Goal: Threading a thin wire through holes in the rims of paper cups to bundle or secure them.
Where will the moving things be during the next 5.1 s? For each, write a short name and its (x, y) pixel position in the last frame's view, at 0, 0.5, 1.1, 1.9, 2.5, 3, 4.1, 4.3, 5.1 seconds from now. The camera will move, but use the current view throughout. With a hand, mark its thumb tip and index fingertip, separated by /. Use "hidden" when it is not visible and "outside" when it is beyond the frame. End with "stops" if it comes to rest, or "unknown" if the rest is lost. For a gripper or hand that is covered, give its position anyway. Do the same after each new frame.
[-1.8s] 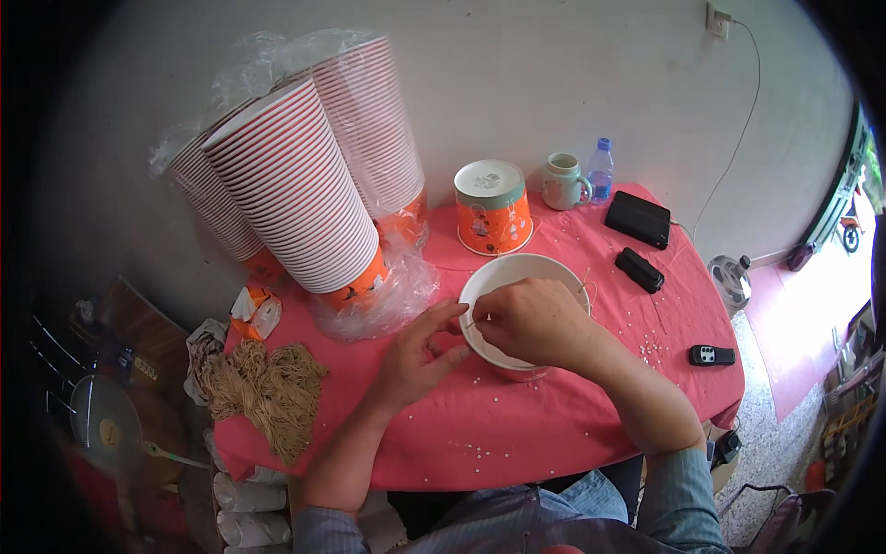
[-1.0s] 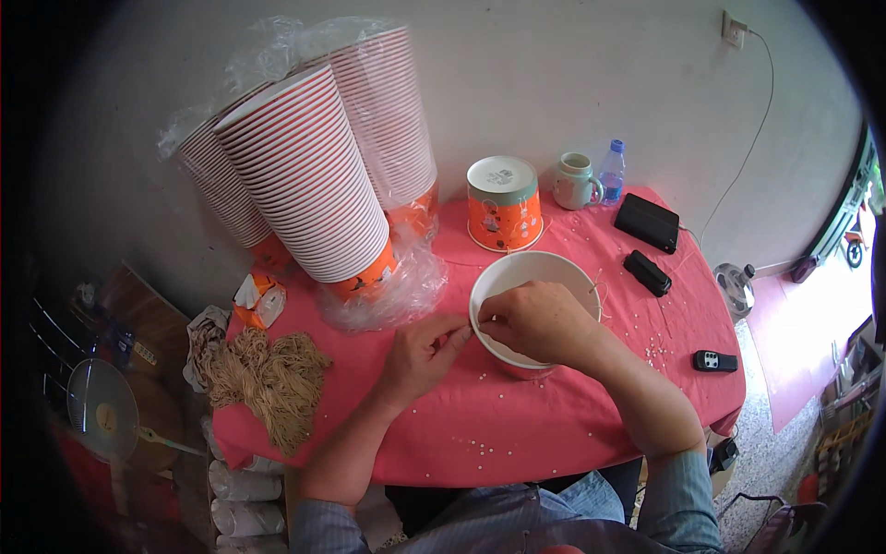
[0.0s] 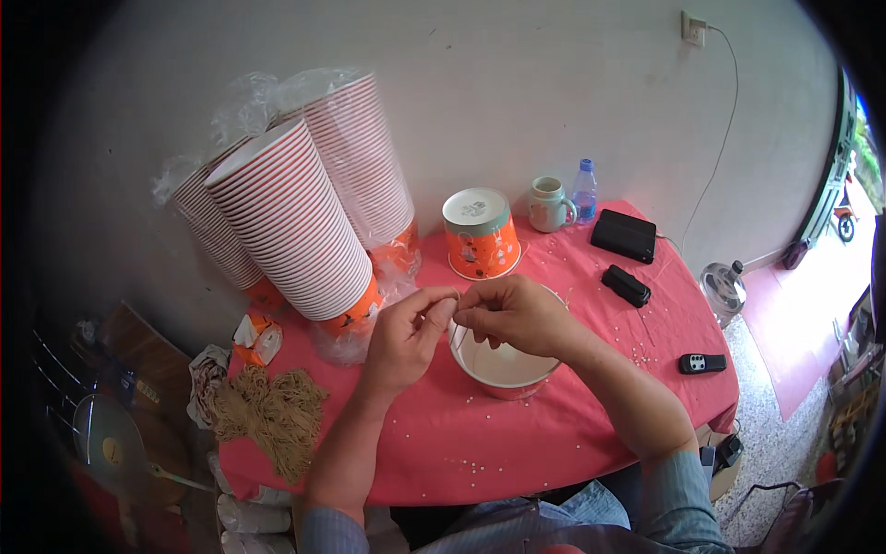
thin tan string: (455, 316) (462, 299) (466, 322) (469, 310) (465, 304) (469, 330) (476, 327) (476, 329) (463, 317)
left hand: (449, 304)/(453, 296) (452, 303)/(455, 310) (449, 308)/(449, 315) (457, 308)/(462, 320) (451, 301)/(455, 316) (458, 315)/(460, 320) (466, 323)/(473, 322) (460, 320)/(468, 321) (456, 320)/(461, 330)
right hand: (461, 317)/(461, 324) (478, 309)/(470, 302) (505, 328)/(484, 322) (491, 303)/(497, 296) (491, 299)/(491, 295) (505, 324)/(504, 321) (471, 313)/(476, 311) (471, 310)/(473, 307) (475, 307)/(469, 303)

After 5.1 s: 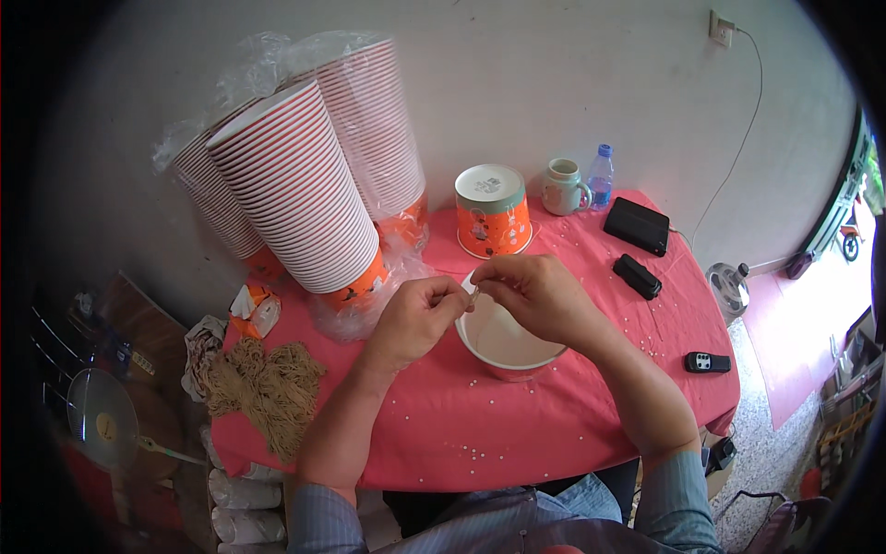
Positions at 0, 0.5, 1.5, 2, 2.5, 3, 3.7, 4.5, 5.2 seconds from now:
orange paper bucket cup: (514, 324) (514, 324) (514, 324) (514, 324) (514, 324) (514, 324) (497, 325) stops
thin tan string: (473, 296) (476, 298) (481, 299) (479, 299) (472, 301) (483, 296) (500, 273) (509, 268) (490, 330)
left hand: (466, 298)/(470, 309) (471, 298)/(477, 309) (469, 303)/(473, 300) (467, 299)/(477, 297) (450, 287)/(455, 274) (478, 303)/(477, 293) (435, 311)/(431, 304) stops
right hand: (487, 287)/(481, 281) (486, 291)/(484, 290) (489, 296)/(491, 289) (493, 301)/(491, 291) (509, 283)/(502, 274) (498, 288)/(492, 280) (556, 239)/(557, 223) (580, 217)/(579, 203) (537, 332)/(532, 326)

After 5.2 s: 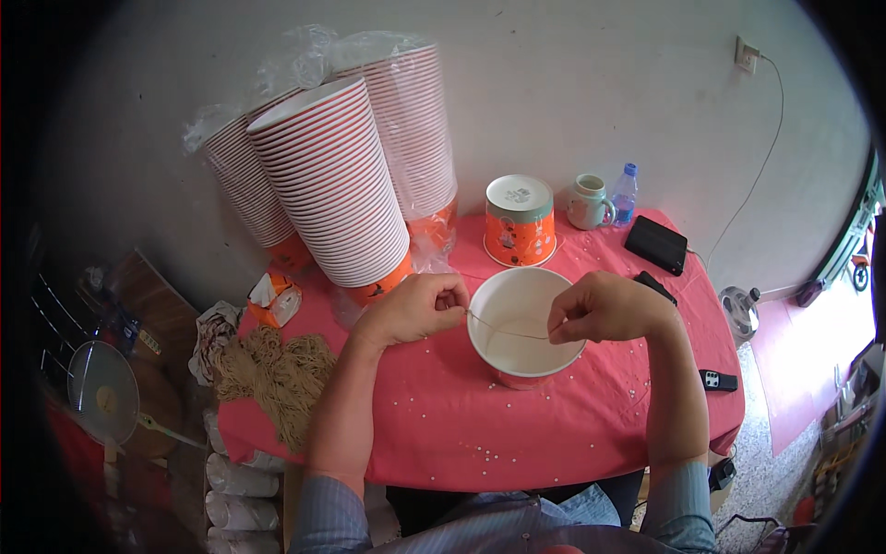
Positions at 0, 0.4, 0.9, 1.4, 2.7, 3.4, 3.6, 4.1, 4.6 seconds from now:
orange paper bucket cup: (526, 327) (529, 326) (535, 327) (543, 328) (517, 189) (518, 203) (518, 213) stops
thin tan string: (514, 334) (526, 289) (521, 280) (530, 299) hidden hidden hidden (517, 267) (517, 267)
left hand: (465, 314)/(461, 308) (469, 317)/(467, 309) (475, 319)/(471, 315) (479, 335)/(489, 324) (354, 230)/(362, 208) (316, 238)/(322, 210) (321, 236)/(328, 209) (325, 235)/(334, 208) (257, 221)/(263, 203)
right hand: (560, 339)/(555, 333) (584, 269)/(581, 265) (587, 265)/(589, 265) (563, 301)/(557, 296) (574, 179)/(569, 164) (552, 171)/(548, 175) (552, 180)/(550, 187) (551, 187)/(550, 199) (542, 502)/(537, 503)

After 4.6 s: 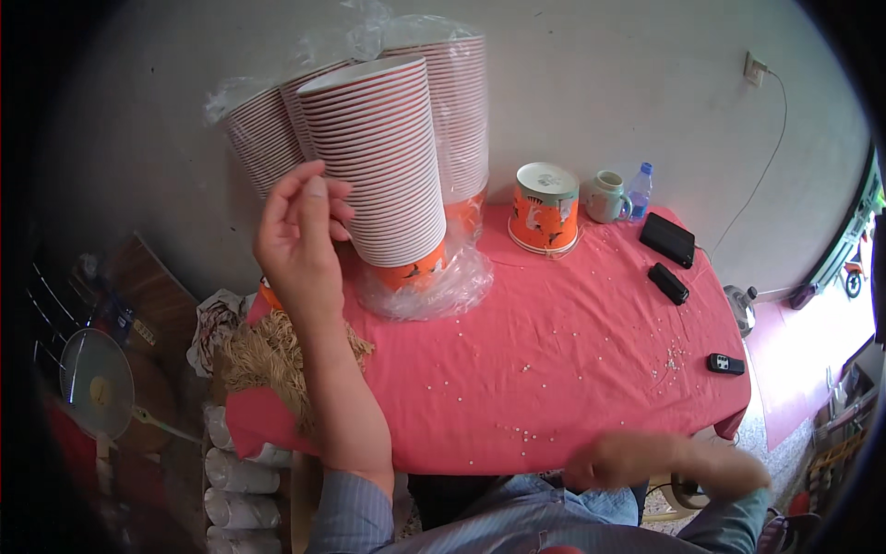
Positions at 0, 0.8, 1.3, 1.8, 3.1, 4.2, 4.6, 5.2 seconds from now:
orange paper bucket cup: (363, 78) (363, 76) (363, 77) (353, 47) (577, 312) stops
thin tan string: hidden hidden hidden hidden hidden (301, 329) (360, 283) (579, 240)
left hand: (315, 182)/(321, 164) (335, 84)/(331, 75) (338, 83)/(332, 88) (318, 39)/(309, 43) (507, 384)/(505, 363) (305, 325)/(306, 325) (372, 250)/(373, 253) (580, 254)/(576, 245)
right hand: (578, 479)/(572, 481) (579, 499)/(577, 499) (575, 493)/(569, 487) (590, 502)/(579, 496) (574, 258)/(573, 252) (590, 273)/(590, 264) (588, 275)/(597, 272) (584, 217)/(565, 232)

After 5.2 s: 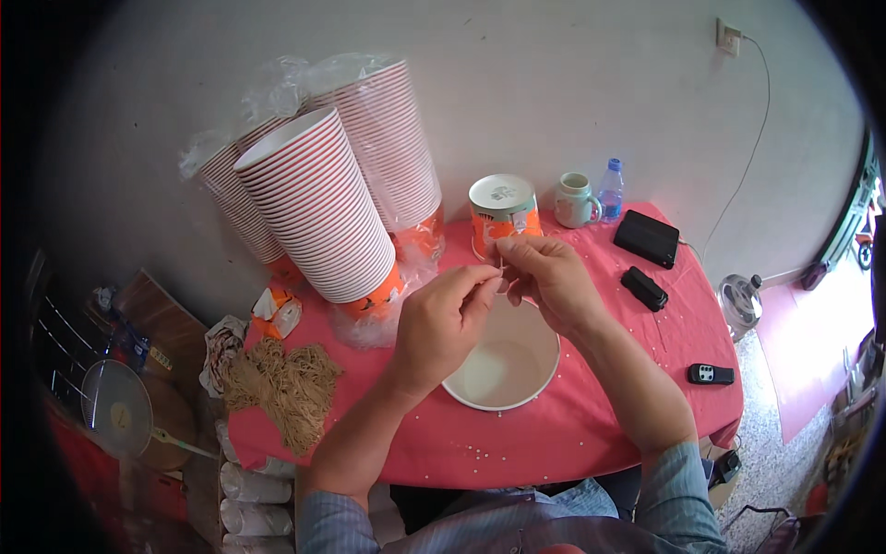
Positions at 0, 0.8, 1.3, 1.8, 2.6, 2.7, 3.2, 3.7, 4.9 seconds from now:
orange paper bucket cup: (503, 355) (503, 355) (462, 321) (457, 312) (453, 314) (453, 314) (448, 320) (452, 328) (452, 328)
thin tan string: (501, 266) (524, 250) (530, 306) (484, 287) (482, 292) (478, 292) (493, 291) (490, 301) (501, 302)
left hand: (496, 283)/(493, 274) (457, 402)/(457, 377) (482, 337)/(483, 319) (454, 315)/(450, 292) (468, 319)/(460, 294) (470, 318)/(464, 291) (481, 308)/(482, 297) (462, 291)/(459, 289) (468, 282)/(474, 291)
right hand: (509, 240)/(491, 257) (538, 249)/(535, 241) (529, 259)/(527, 257) (496, 288)/(494, 284) (491, 296)/(492, 291) (489, 298)/(490, 291) (501, 295)/(499, 290) (508, 301)/(505, 293) (523, 296)/(510, 273)

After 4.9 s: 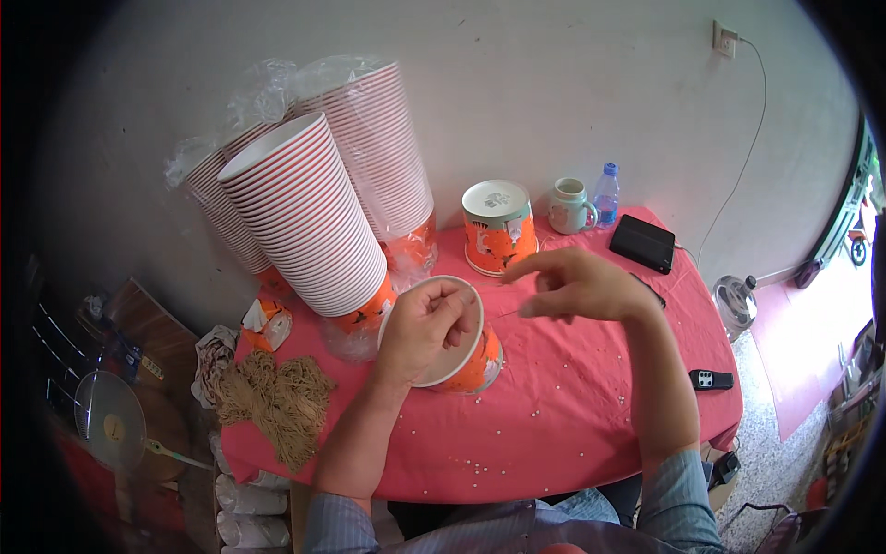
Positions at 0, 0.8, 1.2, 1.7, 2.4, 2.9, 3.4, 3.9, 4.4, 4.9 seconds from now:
thin tan string: (501, 314) (499, 321) (488, 313) (495, 289) (492, 330) (492, 312) (491, 311) (492, 315) (492, 318) (487, 322)
left hand: (467, 294)/(473, 302) (489, 321)/(497, 326) (471, 298)/(483, 301) (472, 300)/(482, 305) (486, 316)/(498, 318) (479, 308)/(492, 310) (468, 301)/(479, 311) (472, 316)/(479, 330) (471, 315)/(483, 324) (471, 306)/(480, 317)
right hand: (524, 308)/(510, 284) (509, 269)/(501, 254) (509, 310)/(508, 301) (513, 271)/(515, 274) (491, 311)/(494, 307) (492, 296)/(491, 291) (497, 305)/(491, 303) (498, 300)/(491, 298) (500, 298)/(491, 298) (495, 322)/(488, 312)

